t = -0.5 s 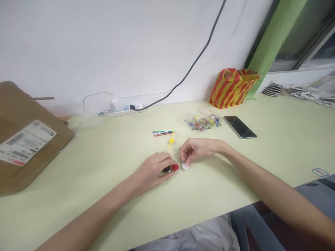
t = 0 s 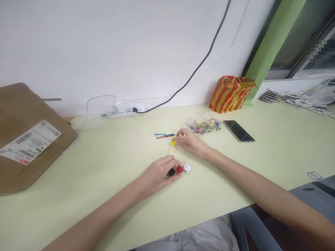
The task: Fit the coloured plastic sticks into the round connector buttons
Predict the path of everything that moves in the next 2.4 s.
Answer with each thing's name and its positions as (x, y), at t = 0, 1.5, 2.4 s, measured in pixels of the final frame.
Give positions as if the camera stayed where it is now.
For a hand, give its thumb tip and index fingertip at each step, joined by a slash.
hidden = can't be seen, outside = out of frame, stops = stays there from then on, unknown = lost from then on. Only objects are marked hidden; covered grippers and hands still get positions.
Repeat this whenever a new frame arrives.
yellow round connector button: (173, 144) (163, 149) (169, 153)
yellow plastic stick: (171, 149) (170, 134) (165, 138)
left hand: (180, 175)/(180, 174) (163, 152)/(163, 152) (171, 162)/(167, 153)
right hand: (178, 143)/(172, 143) (174, 135)/(173, 137) (172, 152)/(173, 154)

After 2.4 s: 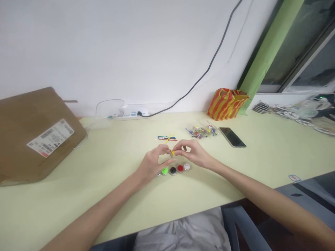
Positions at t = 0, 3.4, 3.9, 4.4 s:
yellow round connector button: (172, 153) (194, 167) stops
left hand: (174, 160)/(170, 152) (140, 144)/(144, 138) (152, 148)/(157, 146) (158, 153)/(162, 152)

